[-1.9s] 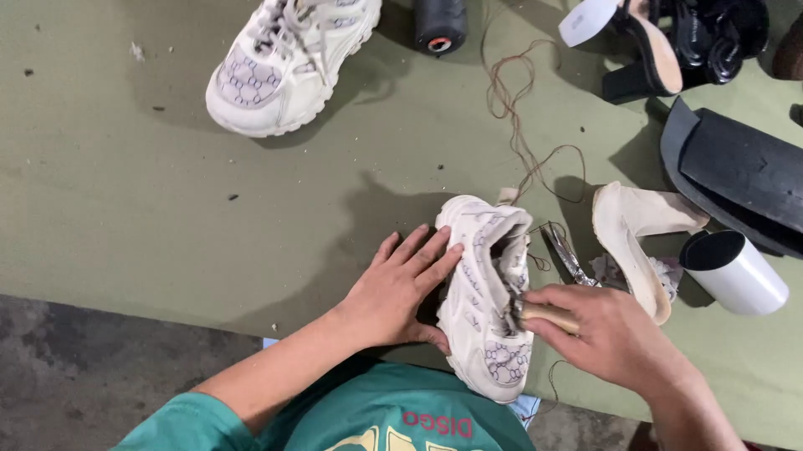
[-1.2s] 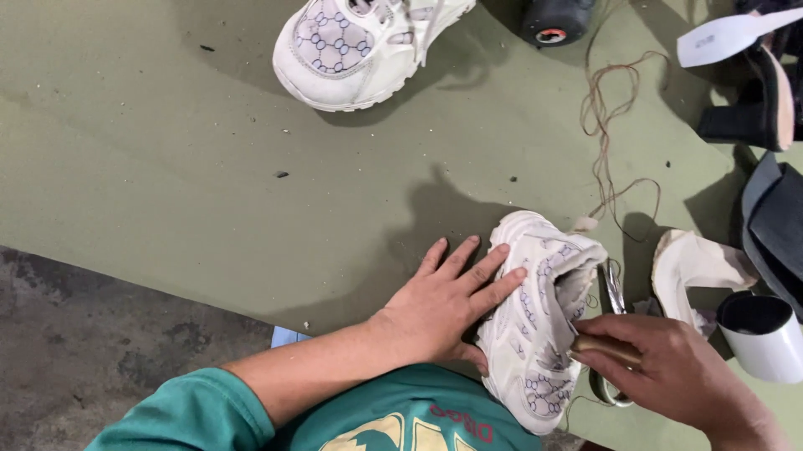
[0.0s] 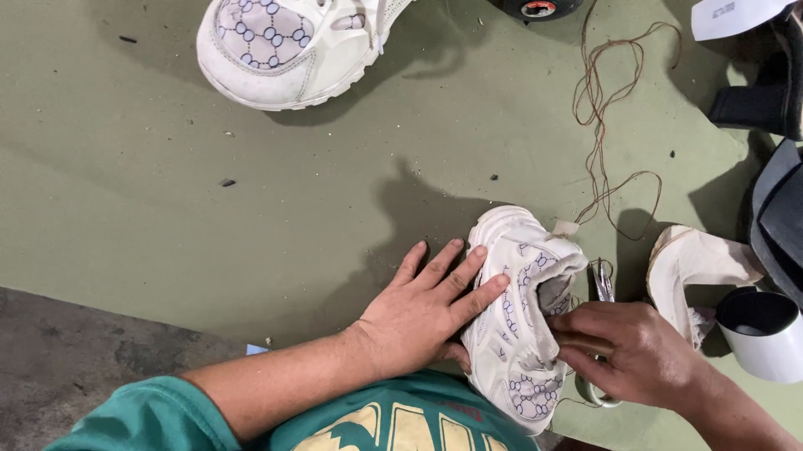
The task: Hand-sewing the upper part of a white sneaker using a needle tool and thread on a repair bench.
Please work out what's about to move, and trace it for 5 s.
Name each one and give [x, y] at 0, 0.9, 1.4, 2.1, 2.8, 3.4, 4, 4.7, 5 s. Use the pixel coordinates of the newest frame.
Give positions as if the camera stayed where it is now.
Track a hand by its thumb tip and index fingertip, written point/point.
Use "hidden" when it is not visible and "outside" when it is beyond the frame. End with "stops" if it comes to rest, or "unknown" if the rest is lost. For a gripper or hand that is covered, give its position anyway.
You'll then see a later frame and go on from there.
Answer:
wooden-handled sewing awl: [581, 341] [594, 359] [584, 351] [591, 355] [585, 342] [599, 359] [590, 346] [573, 364] [579, 350]
right hand: [557, 350]/[556, 330] [574, 371]/[572, 341] [560, 356]/[560, 335] [579, 373]/[570, 339] [562, 354]/[553, 336] [584, 378]/[574, 338] [567, 362]/[555, 332] [558, 362]/[572, 361] [555, 359]/[562, 350]

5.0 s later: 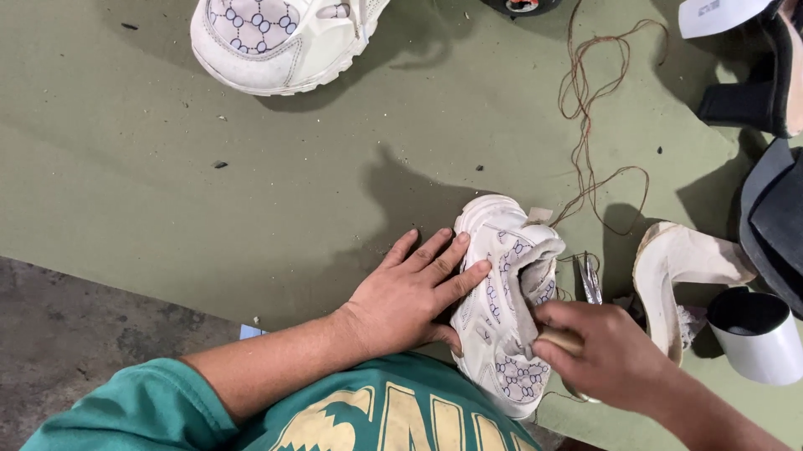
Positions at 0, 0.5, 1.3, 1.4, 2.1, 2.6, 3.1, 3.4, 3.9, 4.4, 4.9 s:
white patterned sneaker: [502, 306] [501, 308] [495, 309] [494, 308] [500, 331] [509, 327] [510, 320] [540, 326] [535, 326] [492, 338] [500, 334]
wooden-handled sewing awl: [558, 340] [539, 333] [532, 337] [535, 330] [544, 382] [539, 370] [543, 359] [567, 373] [566, 368] [522, 374] [526, 370]
left hand: [459, 350]/[485, 266] [460, 349]/[484, 267] [452, 343]/[475, 254] [448, 333]/[469, 248] [439, 332]/[472, 249] [455, 356]/[472, 281] [460, 373]/[474, 288] [458, 379]/[480, 282] [458, 380]/[475, 289] [442, 380]/[505, 261] [447, 378]/[500, 251]
right hand: [535, 348]/[542, 340] [536, 341]/[556, 354] [519, 343]/[528, 324] [527, 340]/[527, 320] [532, 394]/[546, 393] [522, 371]/[535, 353] [527, 356]/[551, 365] [545, 363]/[549, 333] [540, 359]/[556, 366] [506, 380]/[509, 354] [527, 377]/[520, 367]

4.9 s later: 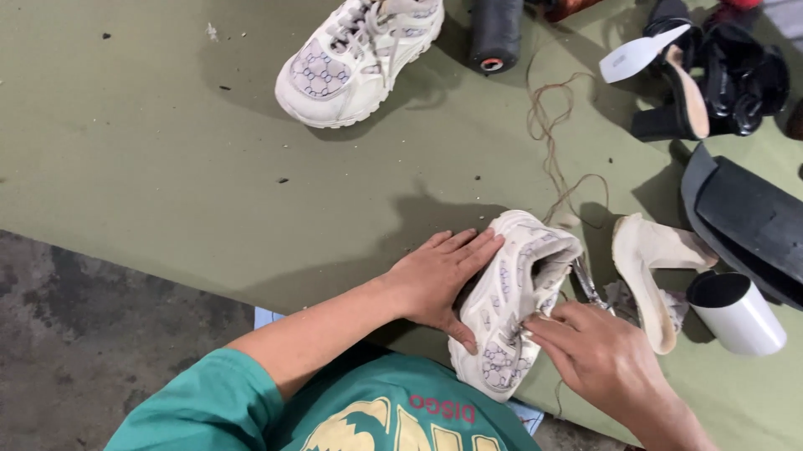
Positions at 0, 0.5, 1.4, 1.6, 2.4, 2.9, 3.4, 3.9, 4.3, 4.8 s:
white patterned sneaker: [511, 304] [511, 303] [524, 309] [537, 314] [541, 317] [538, 315] [543, 313] stops
wooden-handled sewing awl: [537, 328] [548, 335] [580, 328] [596, 330] [593, 348] [592, 352] [596, 357] [585, 358] [598, 348] [592, 353]
left hand: [471, 353]/[501, 240] [471, 352]/[499, 247] [471, 342]/[506, 264] [492, 358]/[512, 275] [491, 350]/[533, 258] [492, 349]/[533, 259] [494, 352]/[533, 261] [532, 364]/[537, 256] [525, 360]/[535, 256] [526, 360]/[533, 256]
right hand: [538, 334]/[531, 327] [540, 343]/[537, 326] [559, 329]/[557, 313] [573, 336]/[570, 322] [575, 356]/[572, 344] [563, 355]/[561, 350] [572, 360]/[565, 351] [581, 352]/[580, 373] [594, 352]/[583, 342] [580, 356]/[571, 358]

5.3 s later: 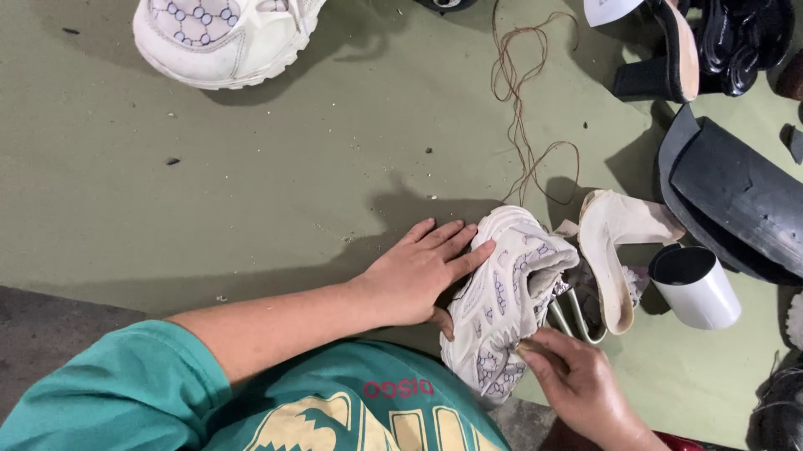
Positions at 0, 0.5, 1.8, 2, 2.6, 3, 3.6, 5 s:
white patterned sneaker: [502, 302] [504, 298] [476, 263] [475, 265] [478, 299] [476, 292] [469, 270] [479, 248]
wooden-handled sewing awl: [537, 350] [543, 342] [483, 307] [502, 310] [514, 329] [520, 329] [517, 309] [525, 307]
left hand: [454, 334]/[491, 244] [453, 335]/[491, 246] [441, 292]/[461, 197] [425, 285]/[445, 194] [435, 325]/[460, 223] [403, 317]/[494, 213] [406, 316]/[481, 205] [421, 303]/[478, 184]
right hand: [523, 353]/[523, 360] [523, 344]/[530, 340] [478, 328]/[493, 301] [497, 339]/[496, 311] [516, 341]/[500, 305] [507, 337]/[504, 308] [496, 309]/[501, 301] [519, 315]/[515, 295]

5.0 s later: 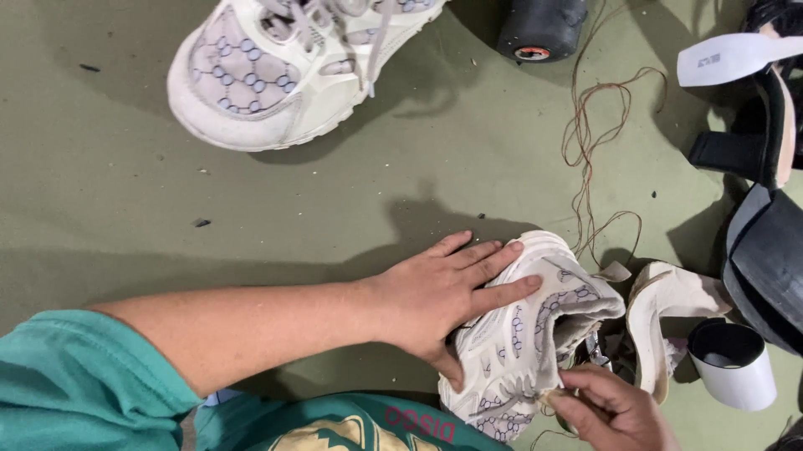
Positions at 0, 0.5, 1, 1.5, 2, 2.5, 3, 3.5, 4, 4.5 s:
white patterned sneaker: [521, 333] [522, 331] [519, 333] [518, 330] [520, 329] [521, 330] [524, 332] [523, 354] [513, 401] [505, 419]
wooden-handled sewing awl: [561, 398] [573, 405] [567, 396] [556, 393] [545, 398] [554, 390] [555, 393] [546, 407] [527, 438] outside
brown sewing thread: [587, 169] [587, 169] [587, 169] [587, 169] [587, 169] [587, 169] [587, 169] [587, 169] [587, 169] [438, 298]
left hand: [455, 391]/[536, 282] [471, 372]/[539, 278] [462, 370]/[536, 274] [465, 368]/[536, 277] [465, 368]/[534, 275] [466, 372]/[538, 274] [448, 360]/[541, 278] [496, 320]/[499, 252] [494, 375]/[500, 305] [469, 370]/[469, 368]
right hand: [553, 405]/[551, 382] [545, 394]/[559, 381] [539, 389]/[544, 371] [520, 376]/[536, 368] [519, 379]/[525, 378] [518, 375]/[526, 374] [521, 376]/[532, 365] [521, 395]/[525, 394] [515, 431]/[513, 408] outside/[508, 426]

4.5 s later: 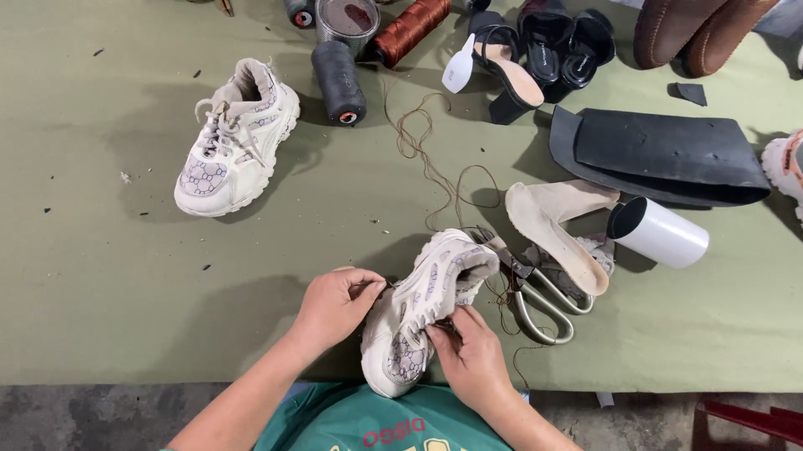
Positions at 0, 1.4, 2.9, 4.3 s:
white patterned sneaker: [423, 311] [430, 315] [428, 319] [441, 318]
wooden-handled sewing awl: [448, 331] [446, 349] [457, 359] hidden
left hand: [378, 284]/[385, 288] [398, 322]/[380, 282] [386, 282]/[387, 295] [388, 310]/[381, 318]
right hand: [433, 328]/[432, 319] [436, 351]/[458, 359] [438, 354]/[466, 377] [435, 361]/[457, 380]

